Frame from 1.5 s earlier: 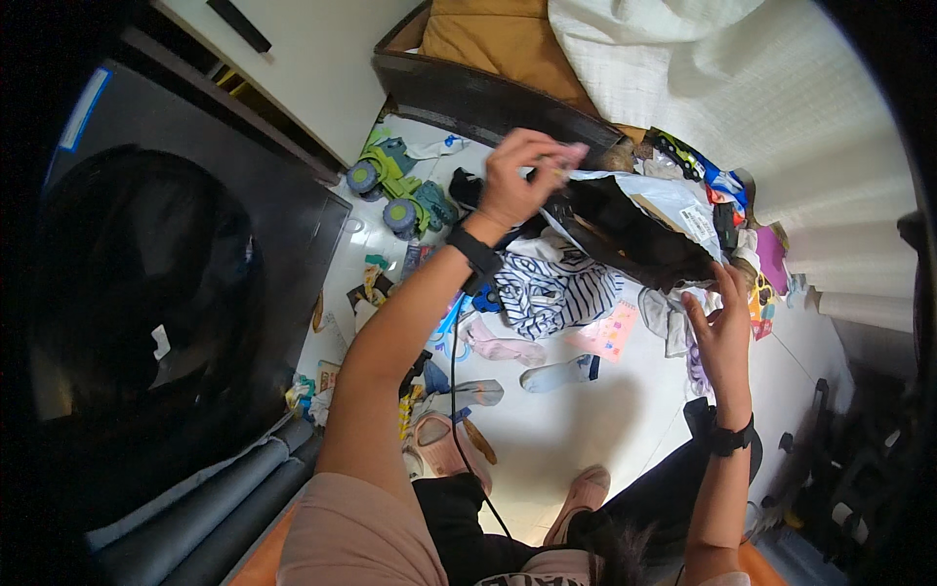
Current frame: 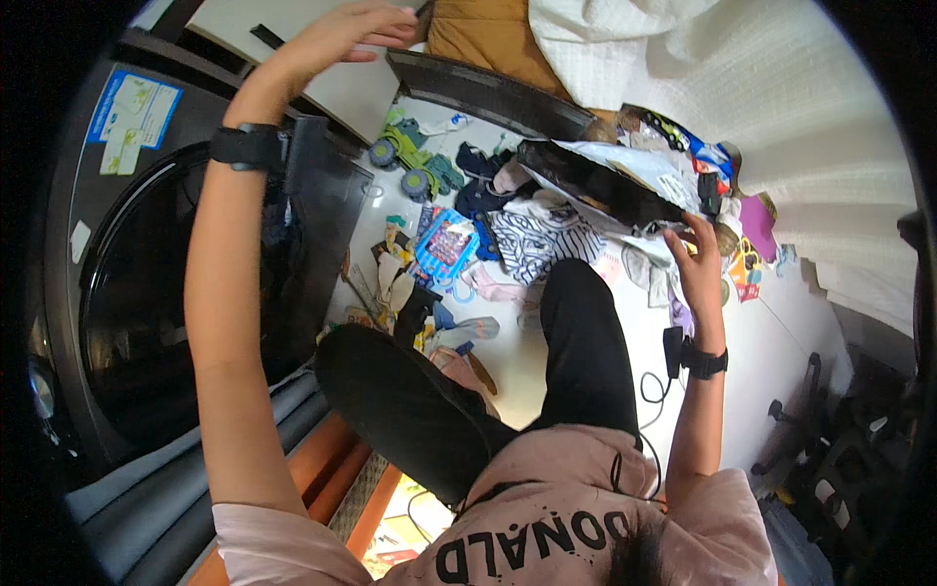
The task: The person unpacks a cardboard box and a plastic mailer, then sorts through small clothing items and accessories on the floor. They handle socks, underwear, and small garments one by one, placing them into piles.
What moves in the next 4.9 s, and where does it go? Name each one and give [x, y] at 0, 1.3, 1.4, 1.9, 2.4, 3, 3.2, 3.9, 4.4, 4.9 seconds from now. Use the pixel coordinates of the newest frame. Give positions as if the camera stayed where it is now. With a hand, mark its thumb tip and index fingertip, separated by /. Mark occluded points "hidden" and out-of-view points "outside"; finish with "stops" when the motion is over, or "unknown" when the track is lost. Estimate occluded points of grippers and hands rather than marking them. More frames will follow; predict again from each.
gray plastic mailer bag with black lining: [612, 188] [598, 178] [598, 178] [599, 186] [598, 176] [615, 169] [611, 176] [605, 185] [600, 183] [608, 186]
small green scrap: [394, 114] [394, 114] [394, 114] [394, 114] [422, 128] [613, 189] hidden hidden hidden hidden
blue printed plastic package: [447, 245] [447, 245] [447, 245] [447, 245] [447, 245] [447, 245] [447, 245] [438, 255] [458, 277] [536, 172]
left hand: [402, 20]/[411, 23] [407, 150]/[391, 137] [403, 152]/[389, 139] [412, 146]/[390, 127] [418, 151]/[423, 140] [588, 225]/[601, 219] [599, 233]/[606, 223] [477, 258]/[466, 237] [456, 278]/[443, 260] [527, 188]/[529, 173]
right hand: [665, 232]/[682, 213] [643, 203]/[640, 205] [639, 201]/[638, 202] [631, 219]/[629, 216] [639, 204]/[637, 202] [650, 212]/[650, 202] [653, 218]/[658, 197] [640, 215]/[645, 196] [636, 212]/[642, 196] [659, 217]/[649, 196]

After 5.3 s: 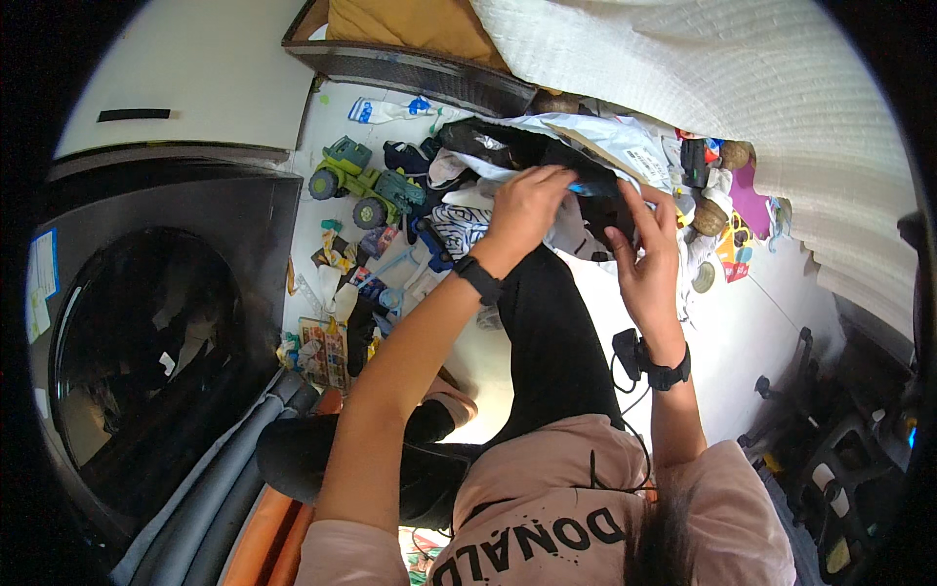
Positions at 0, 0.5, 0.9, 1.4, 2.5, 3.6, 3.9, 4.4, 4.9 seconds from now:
gray plastic mailer bag with black lining: [571, 164] [604, 173] [674, 178] [624, 169] [598, 195] stops
thin white strip: hidden hidden hidden hidden hidden [435, 285] [435, 273] [501, 305] [565, 211]
left hand: [559, 189]/[573, 174] [512, 186]/[520, 177] [591, 109]/[619, 103] [533, 131]/[554, 113] [170, 262]/[176, 248] [458, 305]/[445, 307] [443, 290]/[435, 294] [494, 310]/[492, 308] [532, 197]/[528, 193]
right hand: [614, 232]/[623, 183] [684, 190]/[724, 160] [786, 209]/[829, 203] [690, 210]/[739, 177] [549, 248]/[550, 236] [514, 286]/[508, 268] [516, 283]/[509, 263] [504, 287]/[498, 251] [615, 250]/[591, 237]

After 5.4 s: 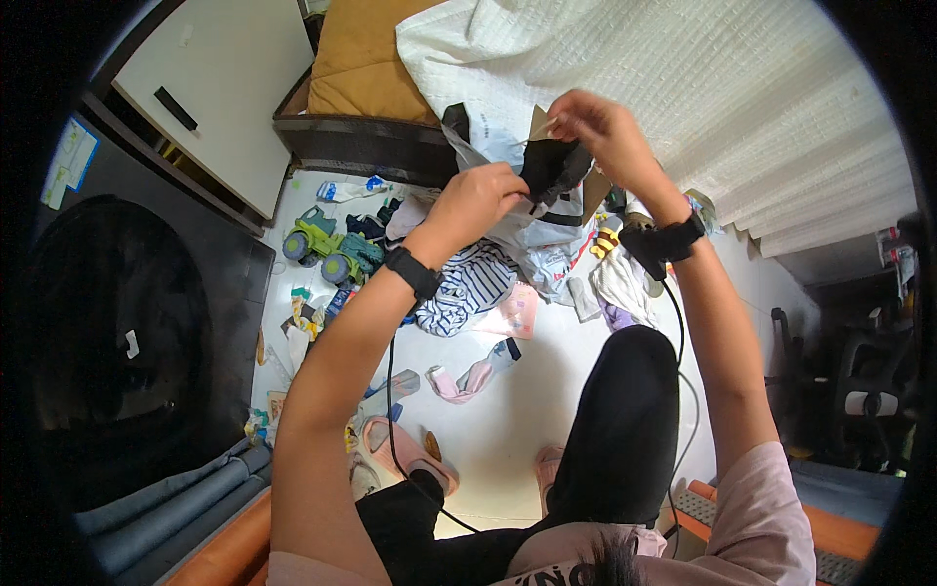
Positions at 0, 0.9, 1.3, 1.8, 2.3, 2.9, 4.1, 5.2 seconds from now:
gray plastic mailer bag with black lining: [524, 183] [544, 196] [565, 162] [525, 186] [530, 179] stops
left hand: [519, 198]/[521, 193] [518, 220]/[521, 212] [525, 161]/[528, 151] [438, 155]/[428, 143] [361, 255]/[361, 252] [329, 361]/[323, 356] [322, 345]/[313, 343] [276, 354]/[272, 353]
right hand: [560, 120]/[552, 119] [615, 163]/[625, 148] [656, 116]/[668, 102] [543, 138]/[540, 106] [477, 204]/[462, 197] [456, 260]/[451, 253] [436, 337]/[416, 312] [449, 319]/[442, 304]

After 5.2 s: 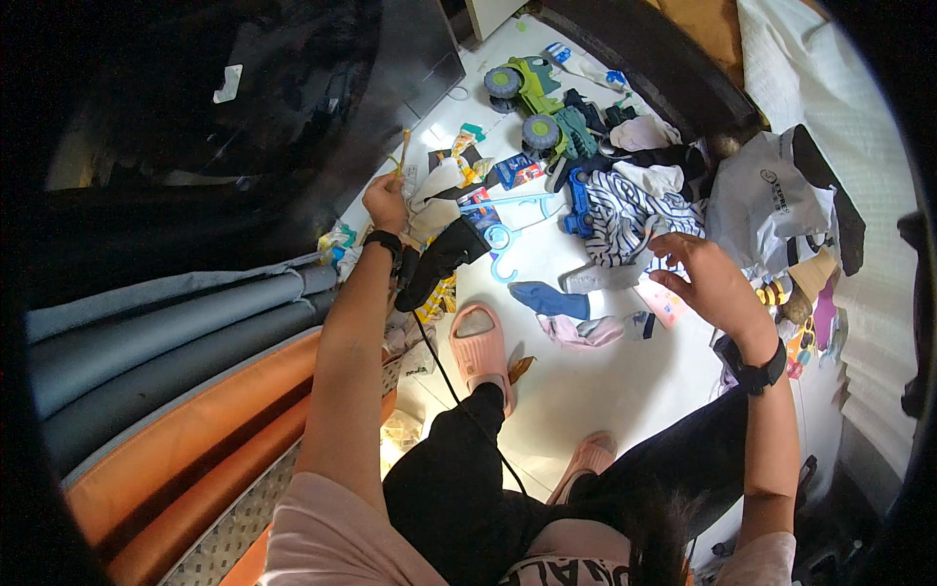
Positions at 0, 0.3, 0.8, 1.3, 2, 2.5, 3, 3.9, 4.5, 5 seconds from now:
gray plastic mailer bag with black lining: [773, 202] [773, 202] [773, 202] [773, 202] [774, 208] [786, 216] [784, 215] stops
brown and yellow scraps: [403, 152] [445, 90] [671, 201] [780, 246] [798, 183] [813, 194] [800, 179] hidden hidden hidden
clear plastic wrapper: hidden hidden hidden [731, 257] [784, 140] hidden hidden hidden [663, 242] [680, 212]
left hand: [401, 178]/[397, 175] [445, 128]/[446, 122] [686, 219]/[692, 219] [740, 218]/[752, 203] [744, 204]/[761, 183] [787, 242]/[818, 211] [770, 182]/[786, 182] [658, 126]/[663, 96] [371, 230]/[354, 222] [352, 241]/[343, 236]
right hand: [657, 277]/[656, 254] [655, 254]/[654, 213] [672, 214]/[670, 178] [751, 211]/[744, 188] [818, 186]/[814, 161] [814, 192]/[810, 179] [809, 183]/[828, 173] [789, 202]/[802, 181] [672, 272]/[679, 264] [702, 203]/[705, 203]

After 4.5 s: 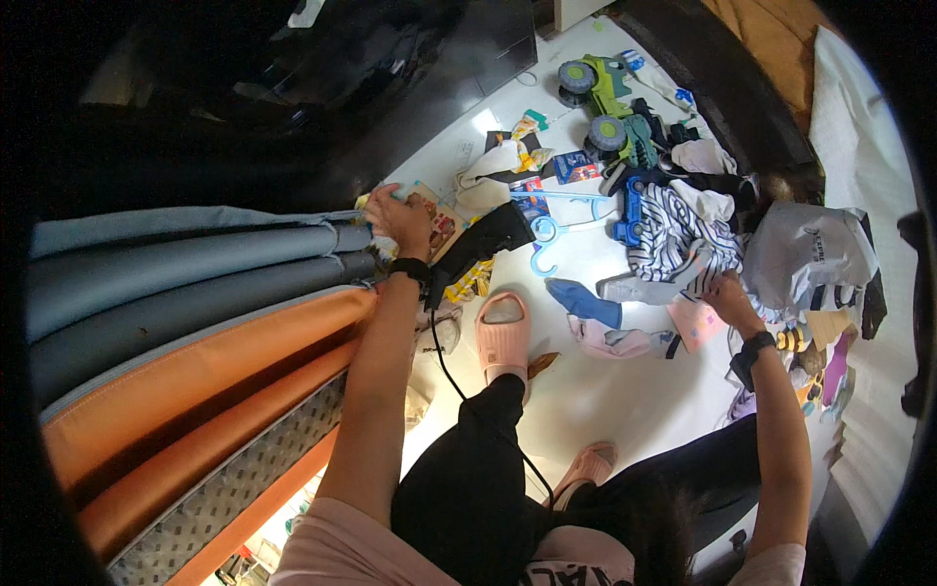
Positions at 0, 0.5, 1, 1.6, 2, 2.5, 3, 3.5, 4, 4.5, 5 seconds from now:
gray plastic mailer bag with black lining: [808, 261] [808, 261] [808, 261] [808, 261] [808, 261] [808, 261] [808, 261] [810, 258] [805, 250] [811, 241] [818, 249]
clear plastic wrapper: [700, 267] [729, 241] [719, 250] [685, 247] [718, 238] [707, 246] [881, 278] [880, 277] hidden hidden hidden
yellow and white patterned sock with teal cuff: [375, 201] [391, 193] [546, 180] [657, 244] [652, 224] [687, 263] [678, 249] [660, 235] [667, 256] [675, 278] [644, 318]
left hand: [413, 198]/[397, 187] [390, 206]/[383, 200] [520, 167]/[525, 167] [630, 178]/[659, 176] [635, 174]/[649, 172] [684, 203]/[687, 214] [652, 179]/[662, 199] [628, 168]/[645, 188] [651, 202]/[655, 222] [672, 248]/[671, 255] [654, 314]/[656, 307]
right hand: [703, 298]/[711, 291] [750, 237]/[753, 238] [764, 254]/[758, 236] [678, 266]/[689, 249] [737, 247]/[748, 246] [706, 258]/[708, 241] [885, 279]/[886, 275] [881, 292]/[879, 294] [832, 258]/[847, 242] [822, 270]/[831, 267] [843, 235]/[872, 223]

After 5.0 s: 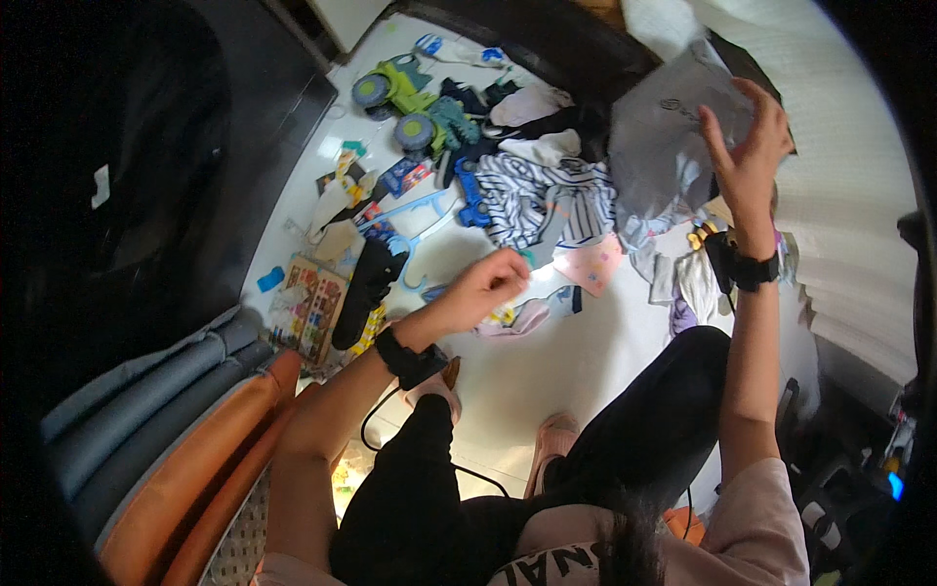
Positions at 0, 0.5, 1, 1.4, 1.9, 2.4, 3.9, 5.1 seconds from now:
yellow and white patterned sock with teal cuff: [509, 296] [473, 299] [442, 234] [433, 233] [433, 233] [433, 233] [433, 233] hidden
pale pink sock: hidden hidden hidden hidden [349, 367] [349, 367] [336, 346] [467, 238]
left hand: [526, 284]/[526, 276] [472, 277]/[476, 259] [425, 233]/[413, 213] [344, 246]/[327, 235] [301, 282]/[279, 276] [297, 255]/[290, 246] [332, 342]/[329, 336] [459, 246]/[452, 238]
right hand: [701, 111]/[732, 82] [624, 109]/[621, 98] [589, 130]/[584, 119] [584, 141]/[582, 131] [584, 149]/[583, 139] [586, 154]/[583, 141] [577, 169]/[571, 158] [526, 218]/[523, 201]

